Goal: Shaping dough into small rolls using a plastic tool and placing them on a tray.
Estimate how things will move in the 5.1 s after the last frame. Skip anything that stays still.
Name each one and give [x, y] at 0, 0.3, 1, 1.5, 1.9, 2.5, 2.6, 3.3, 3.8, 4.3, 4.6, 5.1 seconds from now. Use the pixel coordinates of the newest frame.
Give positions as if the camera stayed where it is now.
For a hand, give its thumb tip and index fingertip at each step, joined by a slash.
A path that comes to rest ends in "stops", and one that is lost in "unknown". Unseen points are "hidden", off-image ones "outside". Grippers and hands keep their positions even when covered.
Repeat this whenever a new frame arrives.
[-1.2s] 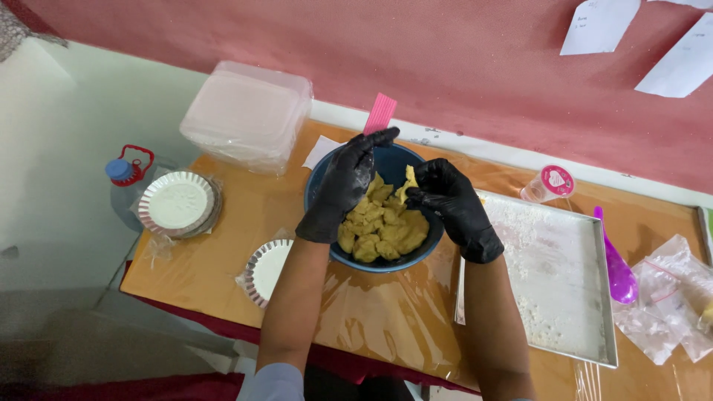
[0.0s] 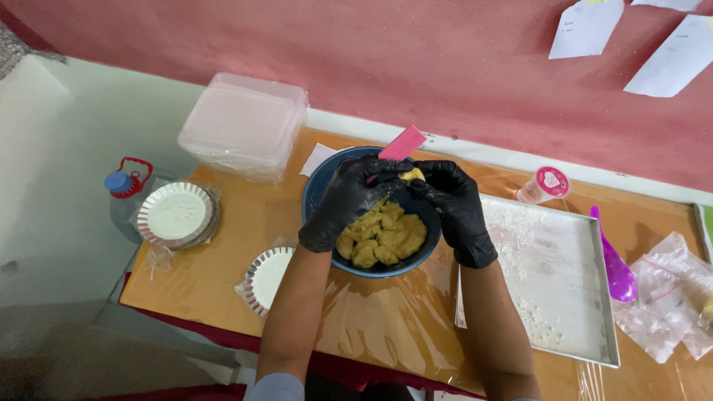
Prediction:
pink ridged plastic tool: [397, 150] [392, 144] [394, 146] [393, 145] [392, 143] [394, 144] [392, 140] [380, 137] [396, 149] [392, 145] [392, 142] [357, 124]
left hand: [410, 183]/[412, 164] [408, 185]/[408, 160] [403, 179]/[403, 163] [408, 179]/[406, 162] [408, 177]/[405, 160] [409, 176]/[410, 162] [406, 173]/[406, 160] [395, 168]/[393, 153] [407, 172]/[413, 165] [409, 177]/[409, 163] [405, 173]/[404, 163] [380, 147]/[378, 138]
right hand: [409, 181]/[418, 165] [405, 186]/[418, 165] [424, 173]/[421, 170] [412, 180]/[418, 168] [405, 182]/[417, 160] [405, 182]/[415, 166] [409, 180]/[418, 167] [419, 179]/[428, 168] [416, 175]/[430, 165] [408, 180]/[424, 169] [412, 180]/[429, 168] [414, 177]/[430, 170]

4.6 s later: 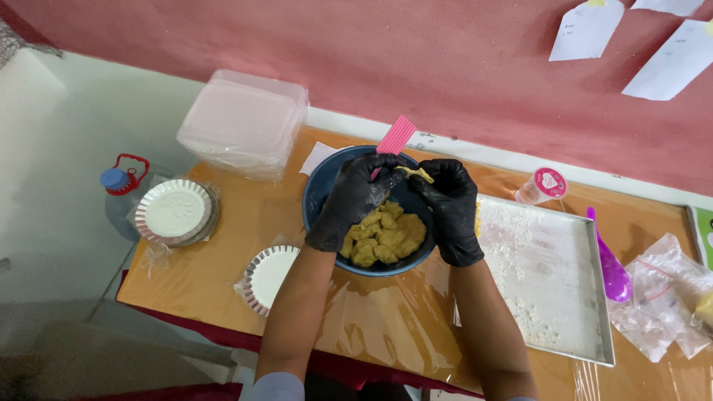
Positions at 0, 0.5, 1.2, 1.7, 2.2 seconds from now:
pink ridged plastic tool: [393, 141] [358, 123] [379, 135] [398, 145] [381, 136]
small piece of yellow dough: [416, 173] [425, 175] [402, 168] [409, 178] [419, 181]
left hand: [405, 173]/[404, 162] [381, 146]/[379, 137] [403, 168]/[404, 155] [416, 184]/[417, 168] [396, 162]/[402, 147]
right hand: [412, 179]/[429, 167] [415, 176]/[431, 170] [416, 175]/[409, 159] [409, 175]/[399, 168] [410, 185]/[413, 173]

